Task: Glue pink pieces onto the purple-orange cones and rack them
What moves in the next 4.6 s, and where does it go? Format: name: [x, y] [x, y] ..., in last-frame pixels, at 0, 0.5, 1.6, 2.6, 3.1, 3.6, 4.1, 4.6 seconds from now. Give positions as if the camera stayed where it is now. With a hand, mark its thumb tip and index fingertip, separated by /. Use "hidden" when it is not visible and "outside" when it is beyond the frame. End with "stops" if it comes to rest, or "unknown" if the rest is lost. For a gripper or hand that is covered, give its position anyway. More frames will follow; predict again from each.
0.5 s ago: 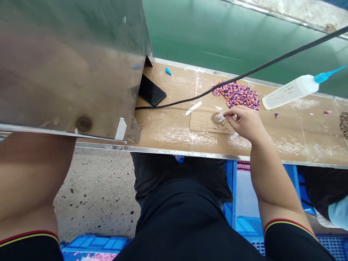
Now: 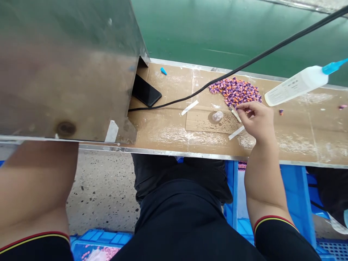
purple-orange cone: [235, 108] [240, 113] [214, 108] [210, 108] [209, 109] [212, 108] [228, 111] [274, 181]
small pink piece: hidden hidden [205, 106] [208, 105] [208, 107] [210, 106] [226, 110] hidden
right hand: [237, 111]/[234, 111] [240, 115]/[237, 113] [213, 110]/[213, 108] [210, 110]/[208, 109] [209, 111]/[207, 111] [211, 111]/[210, 109] [226, 113]/[225, 112] [277, 177]/[274, 179]

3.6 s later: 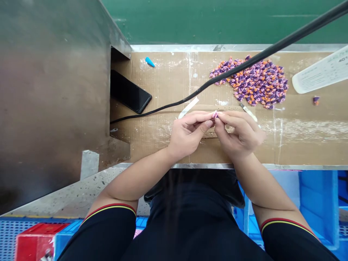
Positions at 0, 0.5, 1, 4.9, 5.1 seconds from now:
purple-orange cone: [216, 115] [241, 120] [294, 185] hidden hidden
small pink piece: [214, 115] [237, 118] hidden hidden hidden
purple-orange cone: hidden hidden hidden [232, 114] [239, 114]
left hand: [221, 123]/[220, 117] [221, 124]/[217, 113] [233, 122]/[227, 115] [144, 181]/[136, 183] [181, 167]/[188, 167]
right hand: [216, 118]/[213, 118] [237, 123]/[236, 123] [299, 182]/[293, 182] [234, 112]/[233, 114] [240, 115]/[239, 116]

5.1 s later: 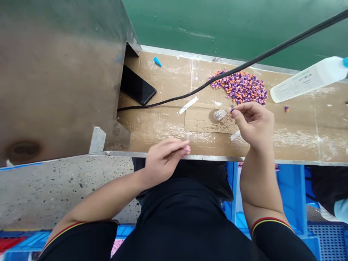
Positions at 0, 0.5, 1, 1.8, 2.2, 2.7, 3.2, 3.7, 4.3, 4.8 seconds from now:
purple-orange cone: [232, 110] [222, 126] [218, 125] [216, 125] [218, 125] [245, 141] [245, 170] [235, 170] stops
small pink piece: [188, 148] [213, 121] [214, 121] [216, 123] [218, 123] [243, 138] hidden hidden hidden hidden
left hand: [184, 149]/[191, 147] [221, 121]/[215, 120] [219, 121]/[213, 122] [218, 127]/[217, 125] [222, 129]/[219, 124] [220, 133]/[218, 125] [228, 135]/[221, 125] [224, 133]/[216, 125] [224, 132]/[217, 127] [223, 133]/[220, 128]
right hand: [232, 110]/[232, 112] [219, 128]/[221, 125] [217, 128]/[215, 125] [215, 127]/[214, 126] [218, 126]/[216, 125] [244, 140]/[243, 139] [246, 169]/[243, 169] [235, 170]/[233, 169] stops

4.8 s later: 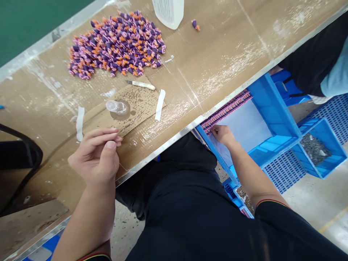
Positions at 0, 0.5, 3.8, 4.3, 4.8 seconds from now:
purple-orange cone: hidden hidden hidden [112, 87] [111, 109]
right hand: [213, 131]/[210, 132] [212, 130]/[212, 132] [110, 79]/[113, 80] [111, 96]/[114, 90] [112, 108]/[113, 110]

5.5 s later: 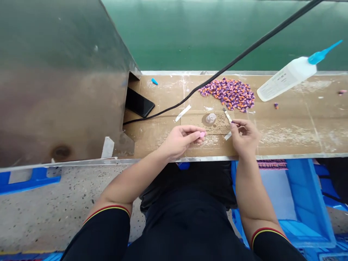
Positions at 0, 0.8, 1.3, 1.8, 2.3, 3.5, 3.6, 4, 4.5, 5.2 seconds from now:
purple-orange cone: [232, 123] [216, 130] [215, 131] [210, 132] [210, 130] [217, 130] [217, 130] [212, 133] [212, 133] [220, 128]
small pink piece: [202, 134] [207, 130] [207, 129] [207, 127] [208, 129] [215, 129] [215, 129] [210, 132] [210, 132] [204, 124]
left hand: [204, 135]/[203, 133] [210, 130]/[210, 131] [213, 129]/[210, 130] [212, 126]/[207, 128] [213, 132]/[209, 130] [213, 137]/[216, 129] [213, 136]/[216, 126] [213, 136]/[215, 129] [213, 134]/[214, 131] [208, 127]/[207, 122]
right hand: [232, 124]/[231, 122] [214, 132]/[215, 130] [214, 133]/[214, 131] [210, 134]/[209, 133] [210, 132]/[209, 131] [216, 132]/[216, 130] [216, 132]/[216, 130] [211, 134]/[210, 134] [212, 135]/[211, 134] [222, 130]/[220, 128]

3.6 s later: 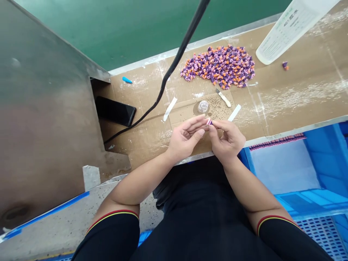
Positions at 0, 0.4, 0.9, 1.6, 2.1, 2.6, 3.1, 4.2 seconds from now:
purple-orange cone: [210, 123] [205, 127] [205, 128] [215, 118] [206, 104] [199, 124] [196, 122] [222, 127]
small pink piece: [208, 122] [203, 127] [203, 128] [193, 120] [187, 118] [190, 119] [192, 121] [218, 126]
left hand: [207, 132]/[209, 118] [207, 131]/[209, 122] [206, 130]/[207, 124] [198, 123]/[196, 115] [193, 122]/[193, 112] [192, 121]/[192, 119] [194, 123]/[193, 120] [198, 125]/[198, 114]
right hand: [210, 125]/[209, 124] [205, 129]/[203, 129] [206, 130]/[204, 130] [217, 120]/[214, 118] [207, 103]/[203, 104] [201, 126]/[197, 123] [198, 124]/[194, 122] [221, 128]/[218, 127]

